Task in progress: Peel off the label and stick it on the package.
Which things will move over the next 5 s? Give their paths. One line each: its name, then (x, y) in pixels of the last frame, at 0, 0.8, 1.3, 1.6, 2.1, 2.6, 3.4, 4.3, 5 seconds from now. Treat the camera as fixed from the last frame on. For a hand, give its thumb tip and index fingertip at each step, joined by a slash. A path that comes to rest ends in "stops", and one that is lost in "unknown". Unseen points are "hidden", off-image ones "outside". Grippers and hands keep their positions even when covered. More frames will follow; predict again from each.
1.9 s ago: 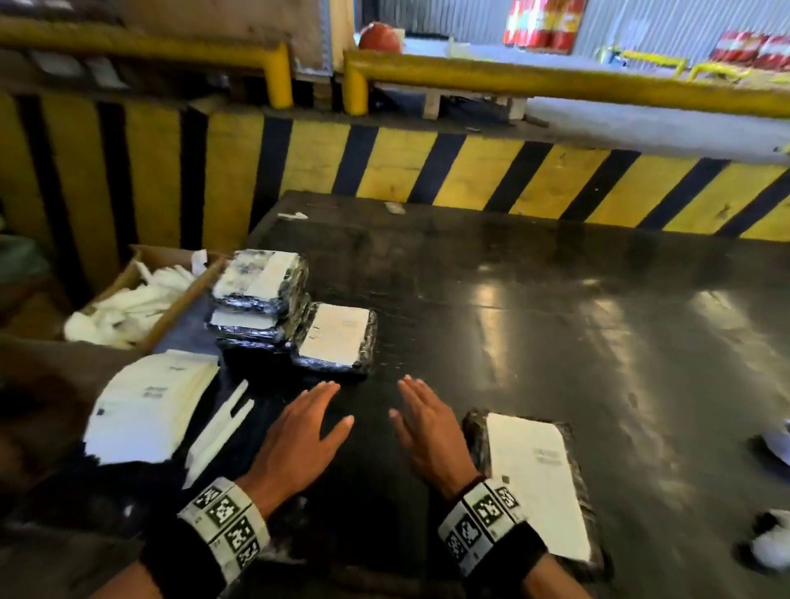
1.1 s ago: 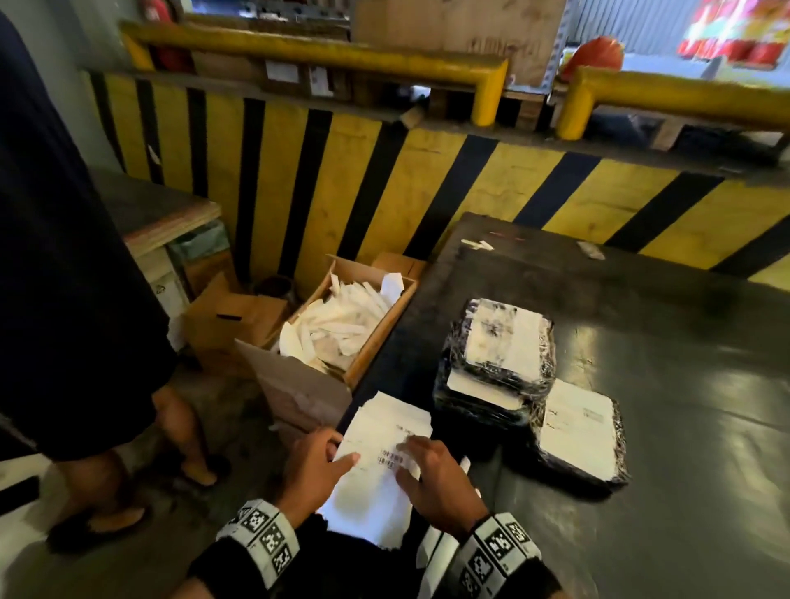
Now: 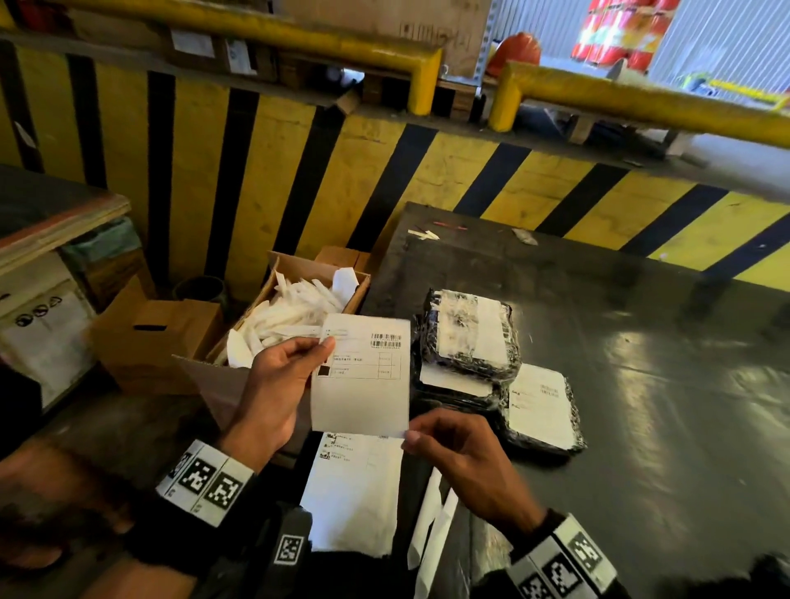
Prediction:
white shipping label: (362, 374) (405, 472) (363, 393) (341, 374) (428, 395) (624, 395) (623, 399) (652, 521) (612, 496)
white label backing sheet: hidden hidden (448, 413) (501, 389) (442, 536) (466, 538) stops
left hand: (333, 343)/(329, 343) (412, 410)/(410, 408) (329, 350)/(332, 360) (294, 349)/(295, 349) (394, 381)/(400, 380) (564, 413)/(564, 411) (545, 406)/(547, 408) (556, 511)/(551, 522) (530, 479)/(526, 486)
right hand: (407, 435)/(404, 439) (410, 411)/(397, 422) (514, 431)/(507, 439) (567, 413)/(568, 427) (457, 512)/(455, 523) (582, 392)/(555, 421) (588, 410)/(586, 406) (603, 518)/(596, 510) (570, 492)/(581, 480)

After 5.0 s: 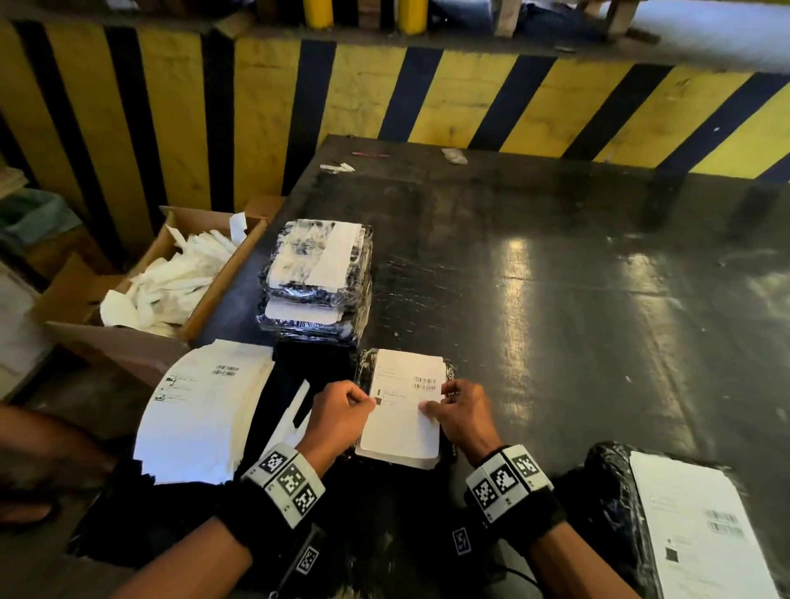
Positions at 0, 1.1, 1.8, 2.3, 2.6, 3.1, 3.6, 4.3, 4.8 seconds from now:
left hand: (374, 398)/(370, 405) (398, 431)/(376, 388) (408, 454)/(379, 386) (412, 451)/(382, 386) (407, 460)/(377, 390) (403, 460)/(372, 392) (400, 457)/(371, 391) (390, 452)/(369, 392) (395, 462)/(370, 394)
right hand: (419, 406)/(434, 394) (417, 451)/(449, 380) (418, 375)/(425, 352) (418, 390)/(425, 368) (417, 399)/(419, 372) (390, 384)/(398, 360) (368, 379)/(367, 355) (392, 438)/(401, 438) (396, 478)/(409, 459)

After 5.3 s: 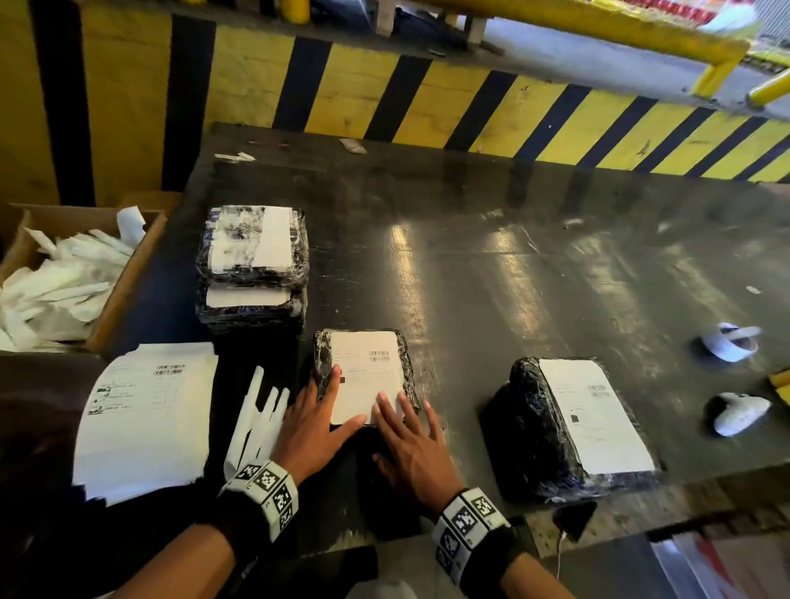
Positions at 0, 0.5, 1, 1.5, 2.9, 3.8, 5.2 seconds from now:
white shipping label: (367, 374) (367, 374) (367, 374) (367, 374) (365, 378) (583, 367) hidden
black wrapped package: (364, 378) (364, 378) (364, 378) (364, 378) (363, 384) (545, 358) hidden
left hand: (362, 413)/(333, 362) (378, 455)/(388, 416) (360, 404)/(366, 384) (337, 381)/(345, 379) (339, 392)/(321, 352) (566, 389)/(535, 338) (232, 424)/(189, 398)
right hand: (380, 463)/(384, 426) (411, 401)/(397, 370) (402, 398)/(395, 371) (403, 399)/(395, 371) (387, 386)/(407, 360) (614, 390)/(623, 342) (305, 394)/(300, 349)

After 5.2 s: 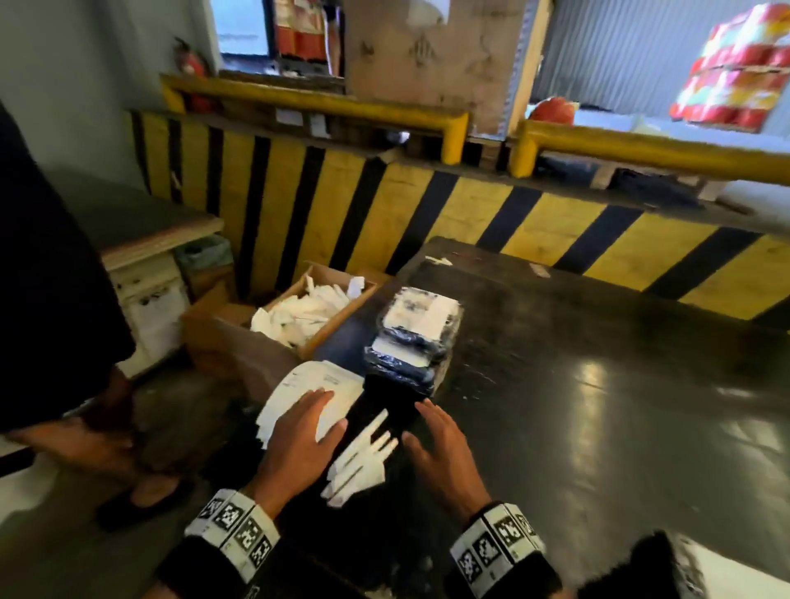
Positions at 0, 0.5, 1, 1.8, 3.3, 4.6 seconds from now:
white shipping label: (309, 398) (310, 411) (308, 406) (328, 344) (310, 348) (403, 296)
left hand: (349, 420)/(335, 396) (296, 388)/(288, 383) (288, 386)/(279, 385) (311, 323)/(312, 327) (281, 324)/(281, 330) (377, 294)/(386, 291)
right hand: (403, 433)/(415, 399) (312, 403)/(320, 386) (312, 413)/(322, 395) (348, 369)/(343, 375) (439, 365)/(427, 370) (430, 304)/(424, 300)

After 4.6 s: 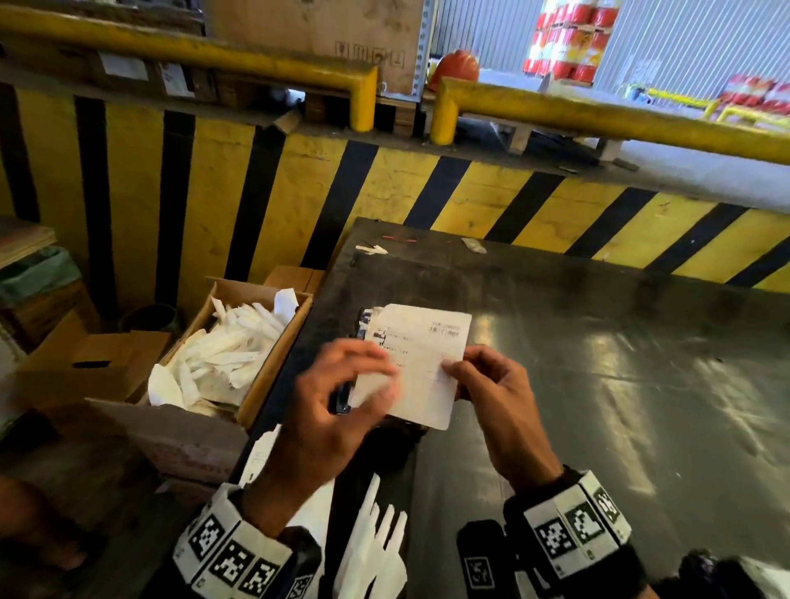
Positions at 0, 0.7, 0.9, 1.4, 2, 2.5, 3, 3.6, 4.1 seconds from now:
white shipping label: (413, 364) (403, 340) (400, 336) (401, 344) stops
left hand: (394, 387)/(399, 372) (378, 337)/(375, 340) (377, 332)/(374, 336) (374, 344)/(367, 353) (394, 360)/(370, 326) (399, 364)/(370, 328) stops
right hand: (448, 363)/(439, 360) (431, 344)/(427, 352) (428, 337)/(437, 324) (425, 348)/(438, 328) (422, 389)/(405, 370) (413, 331)/(420, 317) (389, 339)/(395, 323) (380, 342)/(380, 324) (375, 344)/(368, 326)

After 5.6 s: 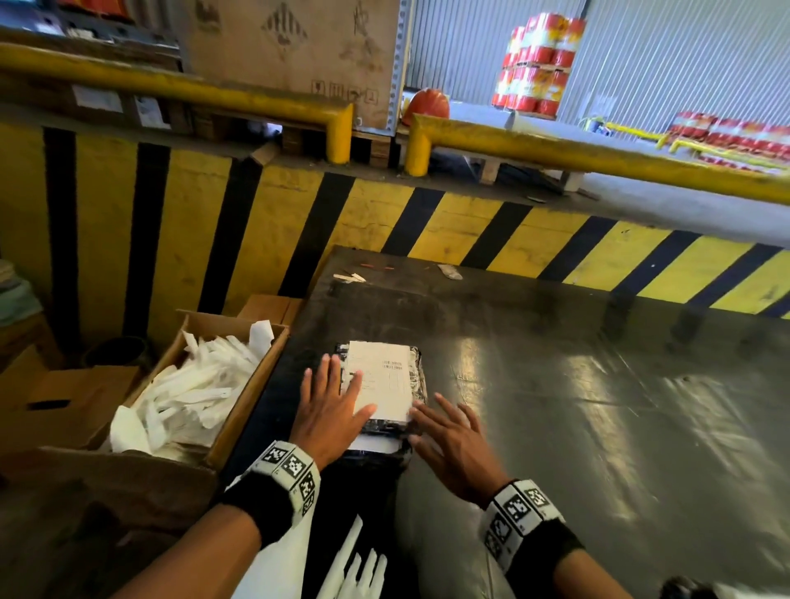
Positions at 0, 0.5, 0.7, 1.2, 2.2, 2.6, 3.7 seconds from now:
white shipping label: (378, 382) (378, 382) (378, 382) (378, 382) (378, 382) (377, 380) outside
black wrapped package: (380, 388) (380, 388) (380, 388) (380, 388) (380, 388) (379, 388) outside
left hand: (371, 399)/(358, 367) (334, 435)/(351, 407) (356, 396)/(362, 391) (346, 391)/(351, 390) (346, 370)/(348, 347) (351, 379)/(333, 361) outside/(491, 553)
right hand: (408, 437)/(405, 407) (398, 422)/(391, 384) (397, 423)/(392, 384) (396, 421)/(393, 384) (394, 424)/(393, 383) (396, 396)/(419, 368) outside

